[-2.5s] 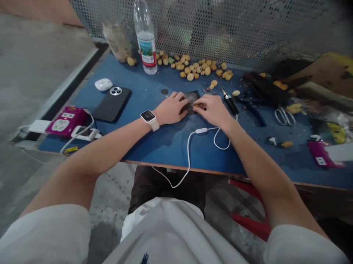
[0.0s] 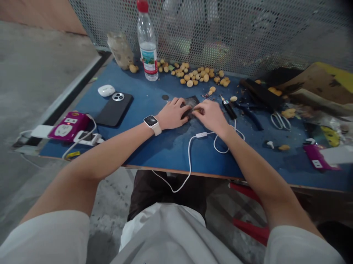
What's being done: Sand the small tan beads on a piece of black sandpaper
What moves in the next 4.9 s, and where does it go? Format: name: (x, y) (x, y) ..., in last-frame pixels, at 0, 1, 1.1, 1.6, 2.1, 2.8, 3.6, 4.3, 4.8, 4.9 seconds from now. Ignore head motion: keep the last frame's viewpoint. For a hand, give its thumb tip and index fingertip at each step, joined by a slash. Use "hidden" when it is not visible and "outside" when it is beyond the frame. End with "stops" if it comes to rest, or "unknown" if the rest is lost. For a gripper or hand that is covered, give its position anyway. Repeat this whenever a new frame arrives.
small tan bead: (195, 111) (198, 111) (204, 109) (196, 113) (207, 107) (205, 103) (205, 103) (203, 107) (196, 114) (197, 114)
black sandpaper piece: (191, 106) (192, 106) (192, 107) (191, 107) (193, 107) (191, 110) (189, 117) stops
left hand: (186, 116)/(190, 109) (186, 117)/(190, 107) (186, 117)/(190, 108) (186, 117)/(190, 108) (186, 117)/(190, 108) (183, 123)/(188, 103) (183, 127)/(187, 110) (184, 127)/(190, 112) (189, 128)/(192, 113) (189, 128)/(192, 113)
right hand: (191, 110)/(191, 112) (194, 111)/(196, 112) (195, 110)/(197, 112) (194, 113)/(195, 113) (201, 108)/(202, 107) (201, 106)/(201, 102) (204, 102)/(202, 99) (200, 107)/(200, 104) (192, 118)/(190, 116) (192, 118)/(189, 116)

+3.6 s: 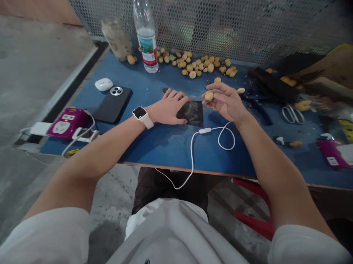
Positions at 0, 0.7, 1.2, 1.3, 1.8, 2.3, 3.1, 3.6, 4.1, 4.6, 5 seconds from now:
small tan bead: (209, 96) (207, 101) (200, 109) (200, 109) (201, 116) (200, 105) (198, 115) (199, 109) (198, 105) (198, 113) (199, 109)
left hand: (186, 122)/(190, 104) (187, 123)/(192, 107) (191, 123)/(195, 107) stops
right hand: (208, 95)/(206, 92) (204, 101)/(204, 97) (195, 112)/(192, 110) (195, 113)/(192, 110) (196, 114)/(193, 114) (194, 112)/(194, 110) (191, 112)/(193, 111) (191, 112)/(193, 110) (190, 108)/(191, 107) (191, 110)/(192, 109) (192, 112)/(192, 111)

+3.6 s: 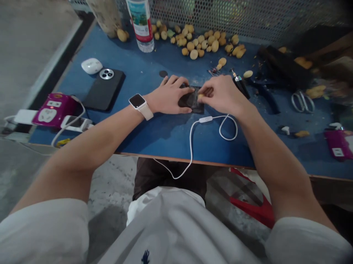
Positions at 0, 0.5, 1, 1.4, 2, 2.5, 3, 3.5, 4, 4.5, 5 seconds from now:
small tan bead: (200, 97) (199, 92) (199, 100) (200, 97) (196, 107) (199, 110) (199, 107) (202, 102) (203, 107) (203, 105) (205, 101)
right hand: (190, 100)/(193, 97) (190, 96)/(191, 94) (191, 98)/(192, 96) (192, 100)/(193, 99) (195, 109)/(191, 108) (195, 111)/(193, 111) (195, 110)/(193, 109) (196, 108)/(195, 106) (197, 109)/(197, 107) stops

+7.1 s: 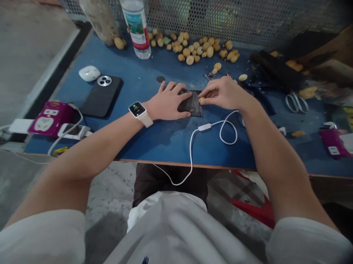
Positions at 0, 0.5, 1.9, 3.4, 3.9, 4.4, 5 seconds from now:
small tan bead: (201, 100) (199, 89) (200, 88) (199, 91) (193, 89) (192, 89) (199, 94)
left hand: (189, 114)/(193, 95) (190, 115)/(193, 95) (189, 114)/(193, 95) (183, 113)/(193, 103) stops
right hand: (194, 102)/(194, 98) (191, 93)/(192, 90) (195, 94)/(194, 89) (196, 92)/(192, 89) (189, 95)/(185, 89) (191, 92)/(185, 91) (194, 95)/(190, 93)

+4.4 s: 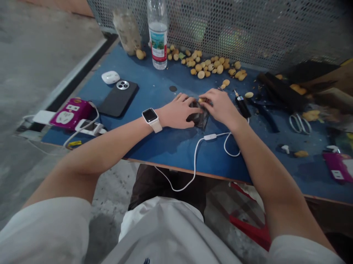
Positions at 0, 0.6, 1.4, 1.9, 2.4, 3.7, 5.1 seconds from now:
small tan bead: (201, 100) (208, 106) (207, 105) (211, 107) stops
right hand: (200, 103)/(195, 102) (202, 106)/(198, 104) (204, 106)/(199, 105) (206, 107)/(202, 106) (208, 108)/(204, 106) (208, 108)/(204, 107) (207, 110)/(205, 110)

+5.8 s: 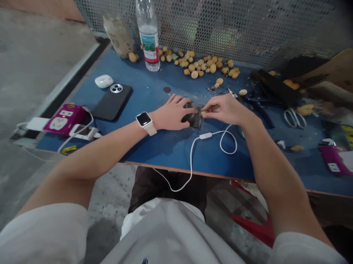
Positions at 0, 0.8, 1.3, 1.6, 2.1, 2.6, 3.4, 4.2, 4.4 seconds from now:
small tan bead: (204, 114) (206, 99) (209, 97) (209, 97) (210, 97) (213, 95) (214, 95) (203, 105) (203, 111)
right hand: (198, 112)/(199, 111) (202, 104)/(202, 99) (207, 102)/(208, 92) (210, 98)/(206, 92) (211, 98)/(211, 93) (217, 93)/(209, 91) (217, 93)/(208, 91) (198, 111)/(200, 106) (197, 114)/(199, 109)

